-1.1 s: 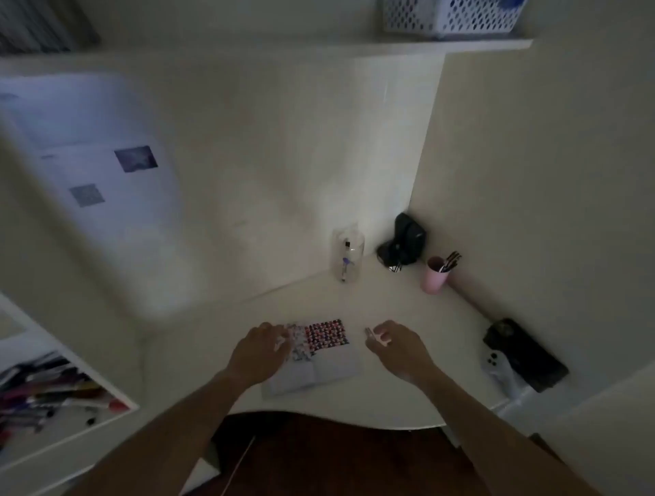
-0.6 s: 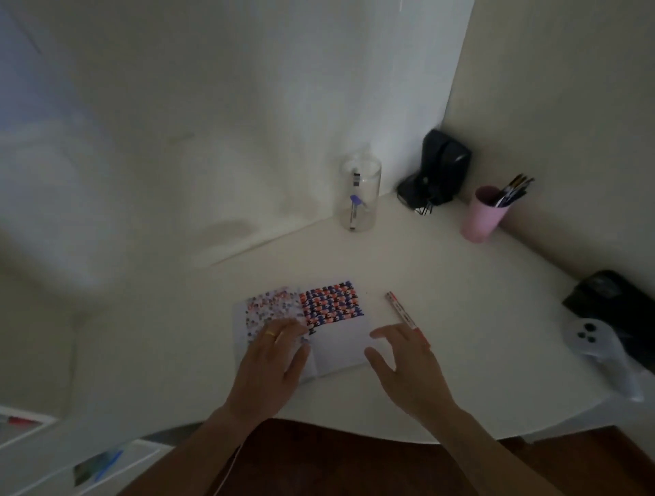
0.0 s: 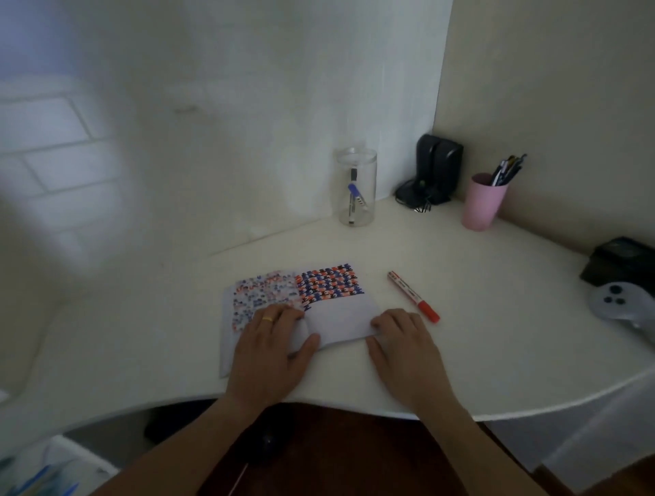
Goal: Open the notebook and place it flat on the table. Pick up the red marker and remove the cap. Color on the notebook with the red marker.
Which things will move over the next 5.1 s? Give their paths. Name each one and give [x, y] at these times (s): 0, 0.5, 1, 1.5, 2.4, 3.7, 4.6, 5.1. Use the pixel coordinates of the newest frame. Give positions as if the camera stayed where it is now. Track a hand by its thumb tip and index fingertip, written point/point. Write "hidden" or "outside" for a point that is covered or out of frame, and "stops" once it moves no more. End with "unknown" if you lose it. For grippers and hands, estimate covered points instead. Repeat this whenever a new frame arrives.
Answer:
red marker with white barrel: [410, 294] [410, 294] [410, 294] [368, 252] [338, 254] [358, 275] stops
red marker cap: [430, 313] [430, 313] [404, 298] [379, 284] [298, 272] [302, 288] stops
left hand: [314, 335]/[299, 320] [310, 341]/[297, 331] [311, 338]/[313, 328] [306, 332]/[317, 322] [305, 273]/[303, 265] [305, 288]/[313, 282] stops
right hand: [374, 340]/[376, 330] [376, 338]/[374, 332] [393, 305]/[401, 283] [366, 263]/[368, 242] [316, 262]/[313, 262] [324, 290]/[322, 289] stops

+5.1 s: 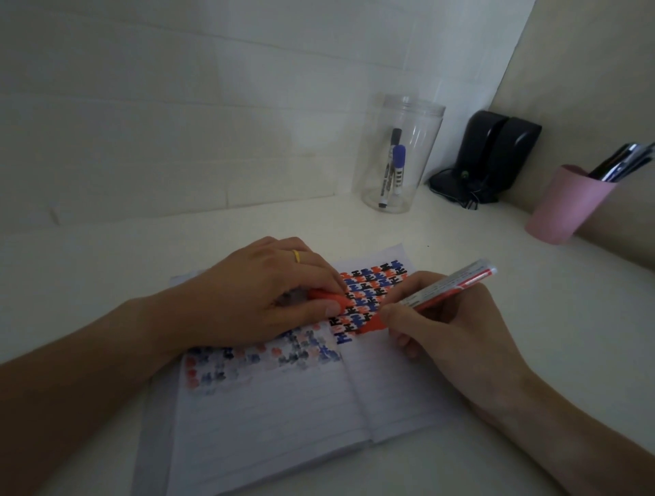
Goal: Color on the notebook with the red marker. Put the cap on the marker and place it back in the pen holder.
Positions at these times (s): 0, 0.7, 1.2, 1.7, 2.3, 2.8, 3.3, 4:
red marker with white barrel: [431, 296] [428, 298] [463, 256] [428, 251] [418, 261] [412, 276] [407, 308] [401, 235]
red marker cap: [329, 300] [329, 300] [329, 300] [322, 269] [319, 260] [337, 277] [350, 246] [427, 190]
left hand: [345, 303]/[354, 295] [343, 305]/[352, 296] [345, 302]/[352, 295] [335, 271]/[339, 268] [332, 269]/[335, 251] [349, 275]/[351, 270] [358, 263]/[367, 218] [316, 241]/[320, 225]
right hand: [380, 311]/[384, 312] [377, 318]/[383, 318] [414, 262]/[413, 263] [430, 248]/[415, 241] [411, 267]/[398, 259] [406, 289]/[389, 270] [392, 294]/[395, 291] [411, 214]/[424, 183]

